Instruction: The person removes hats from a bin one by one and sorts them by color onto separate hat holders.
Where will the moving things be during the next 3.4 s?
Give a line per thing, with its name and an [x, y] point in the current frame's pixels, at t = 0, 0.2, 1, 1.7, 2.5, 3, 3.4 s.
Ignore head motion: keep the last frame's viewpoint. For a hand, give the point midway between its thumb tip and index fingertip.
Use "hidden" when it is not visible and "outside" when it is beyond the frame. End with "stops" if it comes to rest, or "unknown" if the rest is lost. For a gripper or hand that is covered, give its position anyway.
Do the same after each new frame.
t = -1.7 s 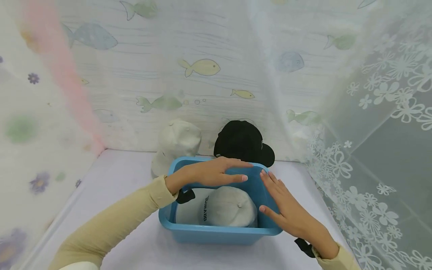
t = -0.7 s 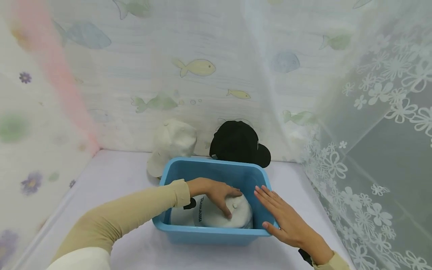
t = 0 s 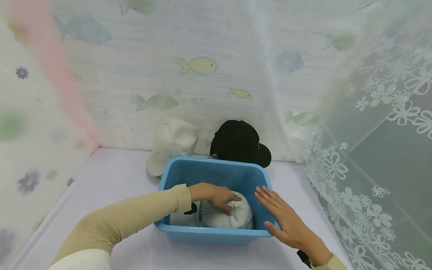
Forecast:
white baseball cap with dark lettering: [219, 214] [218, 215] [219, 210] [220, 206] [220, 202] [216, 197] [215, 180]
left hand: [236, 206] [235, 207] [232, 202] [231, 188] [228, 181] [221, 169] [214, 151]

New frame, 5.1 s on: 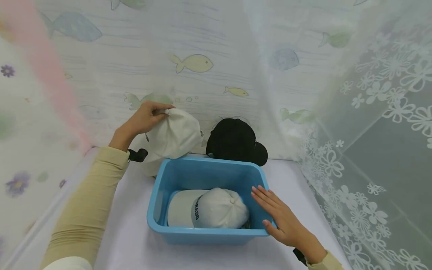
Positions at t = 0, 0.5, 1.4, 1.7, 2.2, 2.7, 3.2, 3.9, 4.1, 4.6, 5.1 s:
left hand: [169, 112] [171, 115] [162, 111] [137, 126] [128, 159] [137, 161] [140, 158] [137, 151] [135, 149] [136, 151] [137, 152]
right hand: [255, 206] [255, 206] [257, 207] [255, 204] [225, 172] [198, 132] [192, 131] [188, 124] [185, 124] [181, 131] [185, 129]

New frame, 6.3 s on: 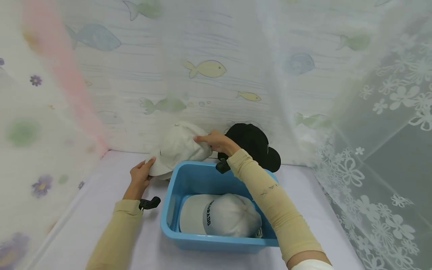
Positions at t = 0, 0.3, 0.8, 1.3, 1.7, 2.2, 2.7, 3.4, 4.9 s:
white baseball cap with dark lettering: [180, 147] [179, 147] [189, 147] stops
left hand: [151, 159] [149, 164] [133, 154] [172, 139] [212, 152] [236, 170] [242, 191] [240, 205] [236, 209]
right hand: [199, 137] [201, 136] [205, 129] [237, 155] [251, 179] [262, 203] [270, 212] stops

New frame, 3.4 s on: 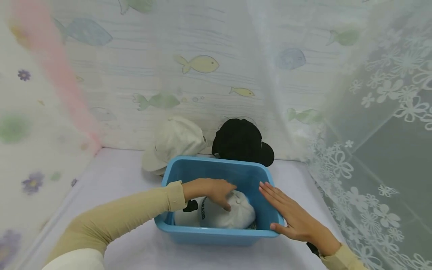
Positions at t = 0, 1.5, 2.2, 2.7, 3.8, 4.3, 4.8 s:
white baseball cap with dark lettering: [220, 212] [220, 211] [222, 208] [222, 205] [226, 201] [222, 194] [223, 181]
left hand: [233, 199] [230, 203] [225, 198] [226, 194] [223, 186] [222, 178] [220, 162]

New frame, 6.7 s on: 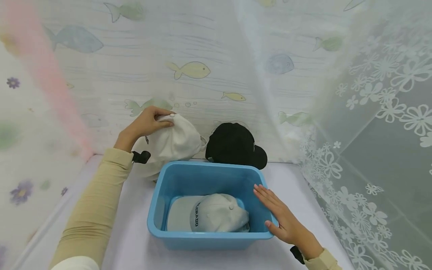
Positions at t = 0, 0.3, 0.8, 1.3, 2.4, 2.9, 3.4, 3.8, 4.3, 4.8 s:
left hand: [174, 120] [175, 125] [174, 126] [147, 122] [132, 151] [129, 149] [130, 149] [129, 148] [130, 148] [133, 155]

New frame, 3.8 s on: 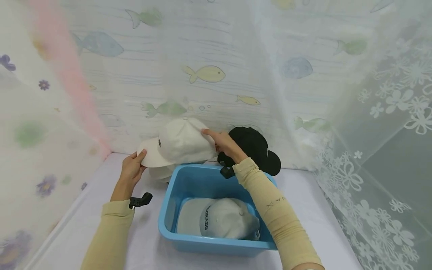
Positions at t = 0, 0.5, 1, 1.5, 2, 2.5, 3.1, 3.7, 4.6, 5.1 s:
left hand: [143, 148] [144, 148] [147, 155] [152, 159] [152, 157] [148, 156] [146, 162] [143, 135] [231, 152] [244, 179]
right hand: [202, 135] [197, 129] [196, 138] [197, 141] [199, 142] [196, 147] [198, 149] [218, 144] [257, 192] [259, 214]

